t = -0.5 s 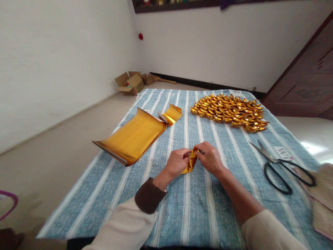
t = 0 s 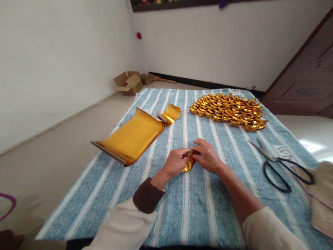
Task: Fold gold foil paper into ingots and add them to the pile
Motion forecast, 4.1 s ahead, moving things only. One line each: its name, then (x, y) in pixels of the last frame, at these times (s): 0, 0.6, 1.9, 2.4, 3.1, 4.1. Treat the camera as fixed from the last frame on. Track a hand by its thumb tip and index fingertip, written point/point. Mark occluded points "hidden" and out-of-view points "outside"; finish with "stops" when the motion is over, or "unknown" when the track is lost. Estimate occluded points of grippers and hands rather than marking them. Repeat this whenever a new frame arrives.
left hand: (188, 157)/(194, 155) (185, 164)/(189, 162) (186, 171)/(190, 167) stops
right hand: (195, 154)/(190, 152) (194, 155)/(193, 156) (194, 156)/(196, 159) (194, 155)/(195, 159) (195, 155)/(196, 158) (196, 155)/(196, 162)

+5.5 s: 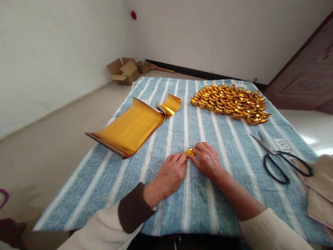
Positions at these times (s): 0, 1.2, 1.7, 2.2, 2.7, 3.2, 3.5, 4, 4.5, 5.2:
small folded gold foil piece: (190, 153) (189, 153) (191, 152) (194, 151) (195, 150) (194, 150) (195, 151) (196, 150) stops
left hand: (185, 166)/(189, 161) (184, 166)/(188, 163) (191, 155)/(193, 157) (192, 157)/(195, 154) (190, 157)/(194, 154) (190, 157)/(194, 154) (190, 157)/(194, 154) (190, 157)/(194, 155) (190, 158)/(194, 155) (192, 158)/(197, 153)
right hand: (189, 154)/(193, 156) (189, 155)/(193, 155) (191, 152)/(193, 155) (195, 157)/(192, 153) (195, 164)/(191, 157) (195, 160)/(193, 158) (197, 159)/(196, 161) (201, 156)/(195, 155) (195, 159)/(192, 156) (197, 157)/(194, 159)

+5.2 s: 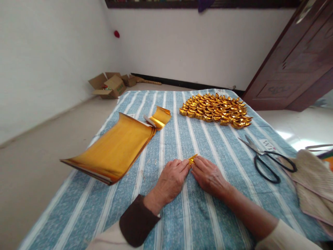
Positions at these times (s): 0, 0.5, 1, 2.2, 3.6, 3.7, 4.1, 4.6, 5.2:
small folded gold foil piece: (192, 160) (192, 160) (192, 160) (192, 160) (183, 168) (184, 168) (187, 174) (192, 170) (193, 170)
left hand: (189, 172)/(193, 165) (189, 172)/(194, 164) (188, 171)/(191, 166) (185, 174)/(190, 167) (181, 162)/(181, 166) (183, 165)/(182, 168) (191, 170)/(187, 170) (192, 164)/(189, 167) (189, 158)/(190, 167)
right hand: (193, 170)/(191, 172) (189, 167)/(187, 164) (189, 166)/(191, 159) (189, 176)/(188, 165) (191, 174)/(190, 165) (191, 174)/(190, 164) (194, 171)/(191, 166) (192, 160)/(195, 167) (191, 161)/(195, 167)

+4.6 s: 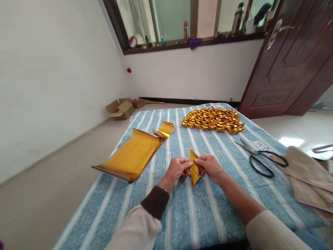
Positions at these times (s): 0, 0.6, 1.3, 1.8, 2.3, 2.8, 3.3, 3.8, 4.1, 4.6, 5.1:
small folded gold foil piece: (194, 168) (195, 168) (195, 158) (191, 176) (193, 177) (192, 175) (191, 171) stops
left hand: (194, 163)/(192, 166) (191, 158)/(193, 166) (190, 158)/(193, 158) (189, 178)/(192, 179) (192, 180)/(194, 179) (194, 179)/(193, 181) (193, 181)/(193, 180) (191, 179)/(193, 181) (191, 176)/(193, 179) (194, 177)/(193, 175) (194, 176)/(192, 173)
right hand: (193, 159)/(197, 166) (192, 160)/(197, 166) (195, 157)/(192, 158) (197, 178)/(196, 180) (198, 182)/(197, 184) (197, 183)/(195, 184) (195, 179)/(194, 182) (195, 178)/(195, 181) (195, 178)/(196, 181) (196, 178)/(198, 181) (195, 176)/(196, 180)

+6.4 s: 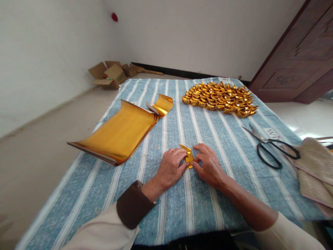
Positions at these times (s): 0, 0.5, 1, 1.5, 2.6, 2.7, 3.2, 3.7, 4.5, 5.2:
left hand: (192, 162)/(190, 157) (192, 162)/(190, 157) (192, 162)/(190, 158) (190, 162)/(189, 158) (189, 162)/(190, 158) (189, 162)/(190, 158) (187, 162)/(189, 158) (187, 162)/(189, 157) (183, 151)/(183, 149) (182, 153)/(184, 157)
right hand: (192, 161)/(194, 166) (191, 161)/(195, 164) (193, 161)/(193, 165) (190, 164)/(194, 166) (191, 164)/(195, 165) (192, 163)/(195, 165) (194, 162)/(196, 165) (191, 162)/(191, 159) (189, 167)/(187, 169) (188, 166)/(187, 167)

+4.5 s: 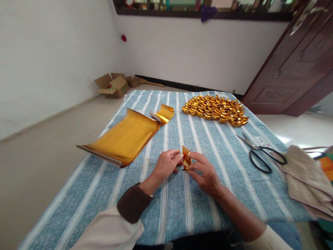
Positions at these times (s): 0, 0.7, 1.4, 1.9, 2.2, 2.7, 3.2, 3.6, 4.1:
small folded gold foil piece: (186, 159) (183, 159) (184, 157) (184, 158) (184, 158) (184, 156) (181, 156) (188, 161) (190, 167)
left hand: (184, 155)/(183, 154) (182, 157)/(184, 160) (181, 156)/(185, 159) (183, 156)/(185, 158) (184, 157)/(185, 160) (186, 159)/(187, 159) (183, 158)/(184, 157) (187, 163)/(189, 161) (189, 167)/(191, 170)
right hand: (189, 169)/(188, 172) (188, 168)/(187, 169) (188, 161)/(187, 167) (188, 160)/(189, 167) (188, 160)/(188, 167) (187, 162)/(185, 167) (184, 163)/(185, 158) (191, 157)/(186, 160) (196, 169)/(186, 164)

